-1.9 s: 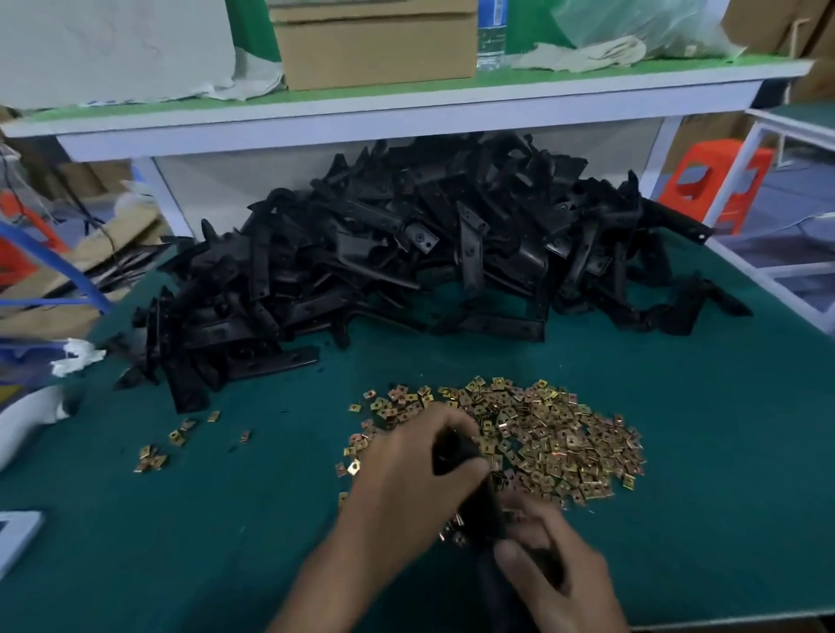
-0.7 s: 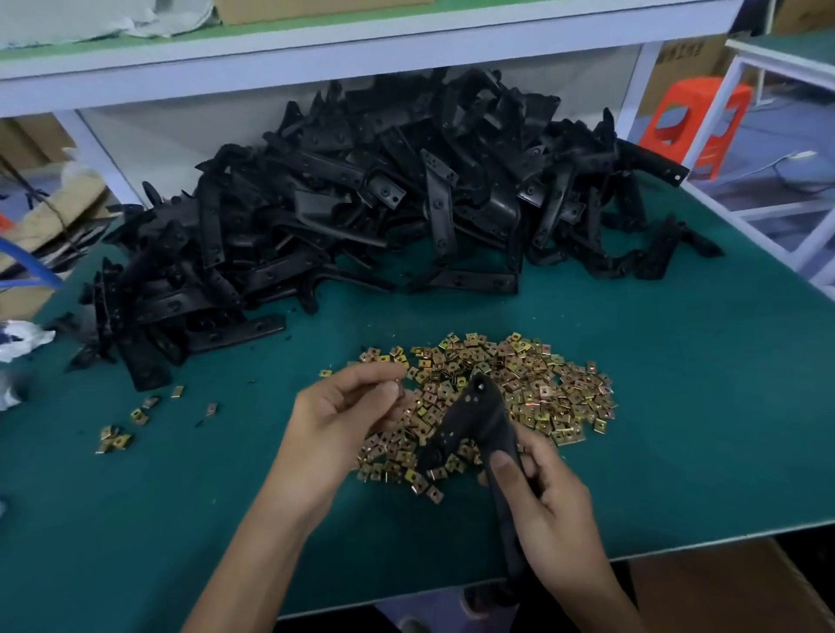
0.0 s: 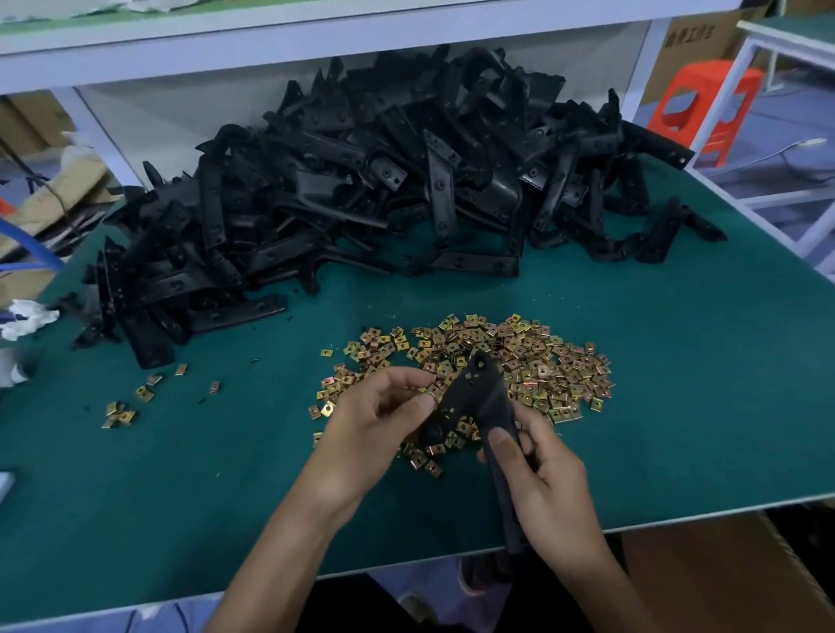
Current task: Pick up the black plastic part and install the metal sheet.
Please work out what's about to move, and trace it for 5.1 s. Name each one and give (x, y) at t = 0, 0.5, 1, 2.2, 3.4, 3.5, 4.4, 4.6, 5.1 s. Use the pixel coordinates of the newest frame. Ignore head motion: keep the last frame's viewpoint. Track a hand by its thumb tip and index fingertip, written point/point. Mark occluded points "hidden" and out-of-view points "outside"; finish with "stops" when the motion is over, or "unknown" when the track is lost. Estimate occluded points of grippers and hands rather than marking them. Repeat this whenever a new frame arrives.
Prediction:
black angled plastic part: (493, 412) (480, 416) (475, 418) (503, 406) (495, 404) (494, 405) (484, 411) (482, 415) (502, 406)
brass-colored metal clip: hidden hidden hidden hidden (440, 403) (440, 404) (435, 413) (430, 418) (447, 400)
brass-colored metal clip: hidden hidden hidden hidden hidden hidden (444, 370) (444, 376) (473, 368)
left hand: (429, 397)/(436, 379) (433, 412)/(428, 386) (426, 418)/(413, 398) (462, 396)/(443, 415) (407, 339)/(434, 349) (425, 351)/(452, 357) (440, 370)/(448, 349) (441, 372)/(449, 347) (487, 410)/(471, 373)
right hand: (495, 432)/(494, 397) (480, 431)/(477, 398) (477, 437)/(467, 402) (500, 427)/(501, 397) (492, 425)/(493, 398) (491, 427)/(492, 399) (486, 428)/(480, 395) (483, 431)/(472, 395) (506, 423)/(497, 394)

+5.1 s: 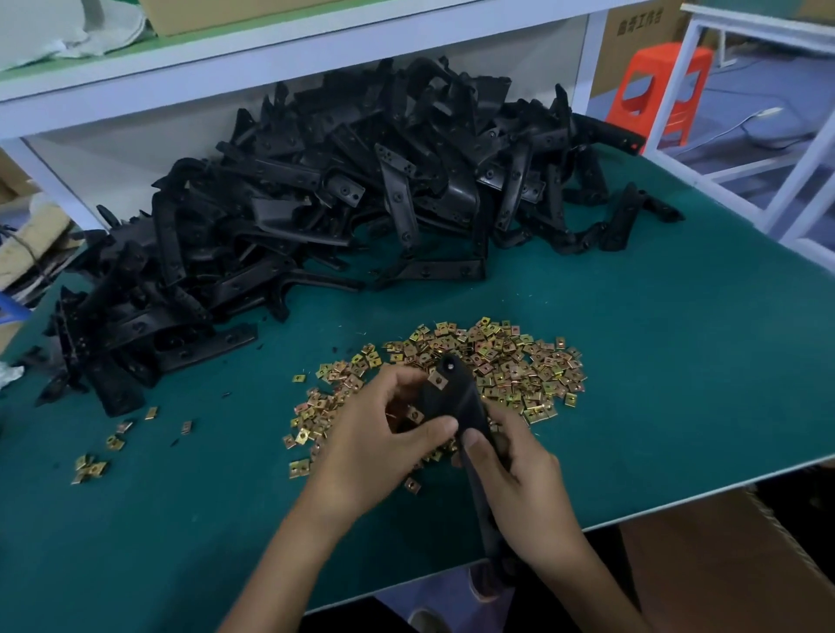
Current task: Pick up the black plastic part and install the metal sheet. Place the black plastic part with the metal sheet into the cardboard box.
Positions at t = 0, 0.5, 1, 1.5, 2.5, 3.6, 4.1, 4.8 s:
black angled plastic part: (470, 415) (510, 417) outside hidden hidden hidden hidden hidden
black angled plastic part: (433, 270) (433, 270) (433, 270) (433, 270) (407, 276) (498, 389) (484, 392) (473, 396)
brass-colored metal clip: (414, 415) (485, 369) outside hidden hidden hidden hidden hidden
brass-colored metal clip: (437, 380) (533, 358) outside hidden hidden hidden hidden hidden
brass-colored metal clip: hidden hidden hidden hidden hidden (377, 362) (405, 361) (416, 384)
left hand: (454, 421)/(436, 385) (485, 395)/(476, 364) outside (613, 473)/(635, 436) (359, 223)/(370, 235) (383, 366)/(391, 354) (400, 366)/(403, 352) (409, 387)/(412, 376)
right hand: (474, 432)/(466, 403) (501, 432)/(502, 421) outside/(797, 624) (728, 526)/(716, 503) (534, 413)/(534, 388) (516, 421)/(498, 388) (484, 416)/(491, 391) (473, 433)/(476, 399)

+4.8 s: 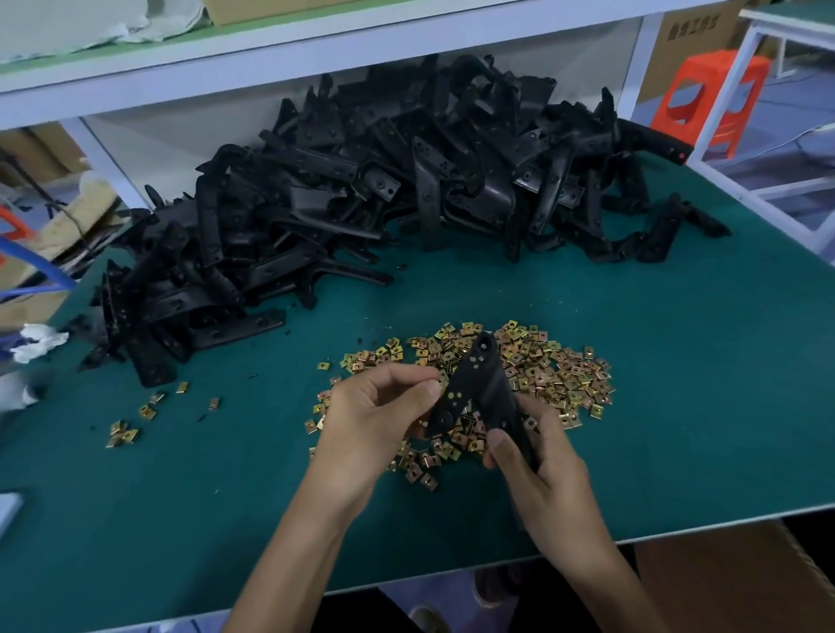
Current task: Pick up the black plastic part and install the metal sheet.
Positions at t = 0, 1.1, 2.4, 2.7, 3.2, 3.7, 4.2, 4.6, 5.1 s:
black angled plastic part: (497, 398) (492, 397) (486, 399) (482, 400) (481, 402) (480, 403) (474, 408) (493, 406) (488, 414)
brass-colored metal clip: (442, 381) (442, 395) (435, 402) (433, 406) (432, 409) (429, 412) (425, 422) (443, 381) (470, 365)
brass-colored metal clip: (322, 367) (326, 366) (446, 355) (447, 361) (444, 364) (437, 369) (449, 384) (481, 353) (525, 358)
left hand: (435, 384)/(439, 374) (318, 367)/(323, 371) (436, 359)/(447, 348) (437, 362)/(450, 353) (435, 365)/(430, 339) (426, 367)/(426, 339) (441, 379)/(444, 354) (473, 387)/(464, 352) (489, 383)/(469, 355)
right hand: (496, 435)/(500, 401) (491, 433)/(500, 402) (486, 437)/(496, 405) (483, 440)/(493, 408) (482, 439)/(486, 413) (487, 439)/(489, 409) (476, 444)/(479, 417) (491, 432)/(500, 408) (494, 432)/(499, 424)

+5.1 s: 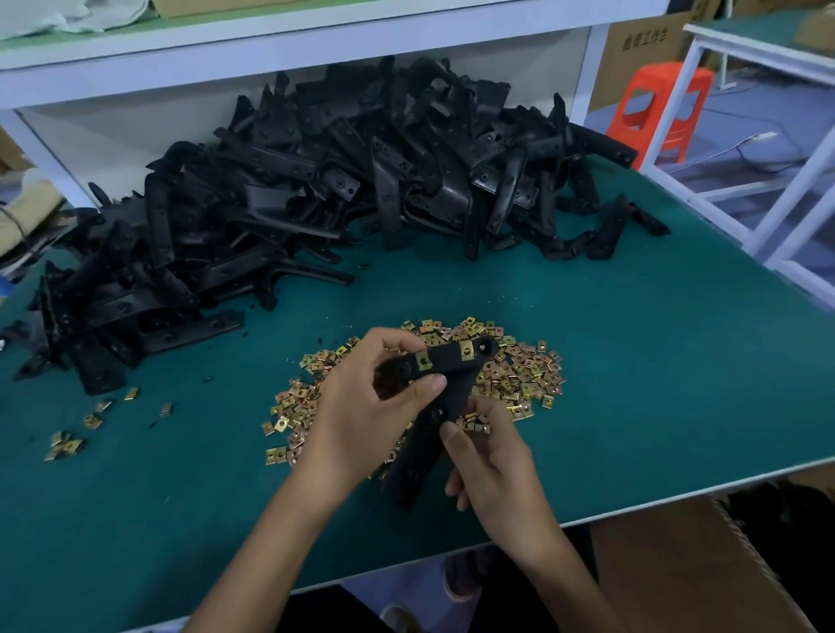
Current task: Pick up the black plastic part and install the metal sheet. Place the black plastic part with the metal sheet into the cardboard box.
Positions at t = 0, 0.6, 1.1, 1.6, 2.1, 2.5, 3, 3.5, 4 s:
black angled plastic part: (441, 407) (576, 490) outside hidden hidden hidden hidden hidden hidden
black angled plastic part: (278, 213) (278, 213) (278, 213) (278, 213) (278, 213) (278, 213) (289, 223) (312, 227) (362, 434)
brass-colored metal clip: (423, 360) (612, 428) hidden hidden hidden hidden hidden hidden hidden
brass-colored metal clip: (466, 350) (667, 451) hidden hidden hidden hidden hidden hidden hidden
left hand: (439, 376)/(420, 350) (615, 455)/(628, 424) (703, 559)/(757, 539) (459, 391)/(471, 385) (315, 237)/(333, 266) (313, 250)/(319, 252) (274, 240)/(279, 246) (284, 218)/(278, 232) (355, 410)/(360, 412)
right hand: (447, 425)/(452, 416) (580, 521)/(582, 514) outside (511, 438)/(496, 435) (445, 444)/(445, 441) (442, 447)/(446, 443) (435, 468)/(442, 456) (436, 457)/(448, 451) (400, 485)/(432, 407)

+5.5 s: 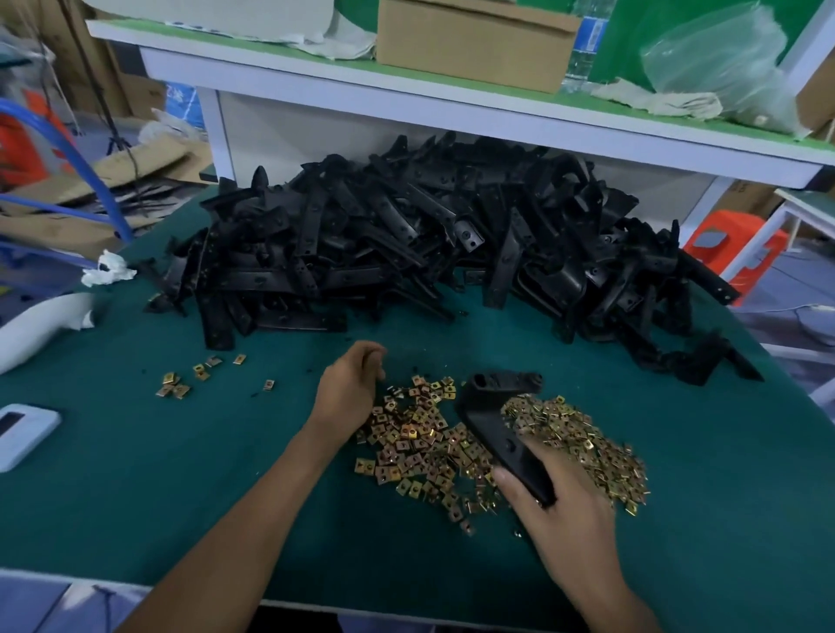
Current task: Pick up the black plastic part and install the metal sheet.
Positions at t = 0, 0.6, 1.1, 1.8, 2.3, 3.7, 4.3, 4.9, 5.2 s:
black angled plastic part: (493, 428) (486, 423) (474, 444) (474, 448) (474, 451) (482, 443) (481, 443) (470, 446) (471, 450)
brass-colored metal clip: hidden hidden (428, 396) (403, 393) (417, 405) (429, 407) (431, 404) (424, 407) (422, 412)
left hand: (375, 350)/(382, 356) (391, 371)/(404, 362) (418, 394)/(435, 382) (395, 385)/(413, 374) (406, 400)/(436, 391) (425, 360)/(436, 372) (410, 363)/(412, 369) (420, 381)/(429, 365) (443, 371)/(442, 364)
right hand: (501, 475)/(512, 442) (490, 464)/(504, 433) (476, 476)/(494, 438) (479, 483)/(488, 445) (478, 485)/(488, 446) (478, 476)/(499, 448) stops

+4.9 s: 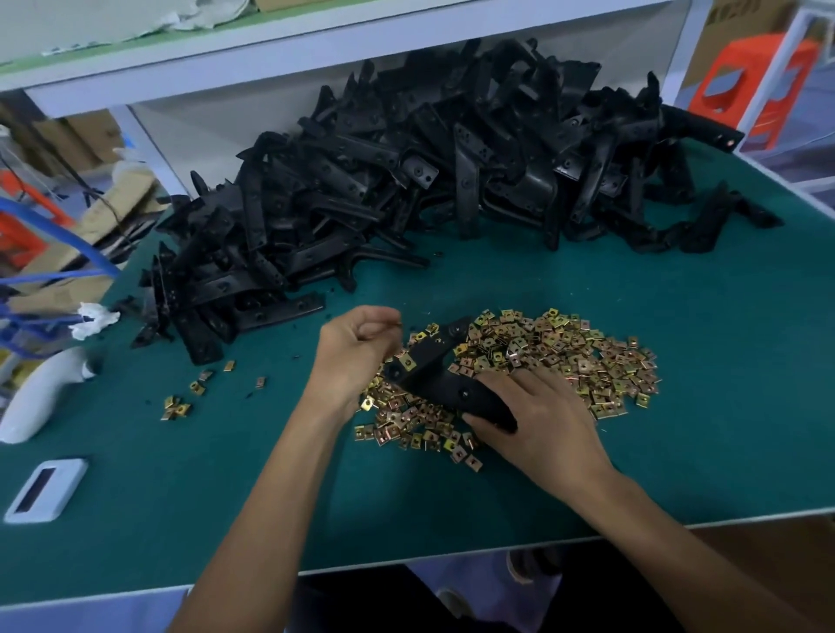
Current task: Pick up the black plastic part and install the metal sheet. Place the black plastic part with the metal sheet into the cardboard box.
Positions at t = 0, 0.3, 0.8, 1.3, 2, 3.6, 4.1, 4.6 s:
brass-colored metal clip: hidden hidden (432, 333) (431, 333) (439, 348) hidden hidden hidden
left hand: (395, 337)/(398, 319) (411, 321)/(409, 314) (418, 333)/(434, 329) (422, 336)/(434, 336) (450, 359)/(445, 334) unknown

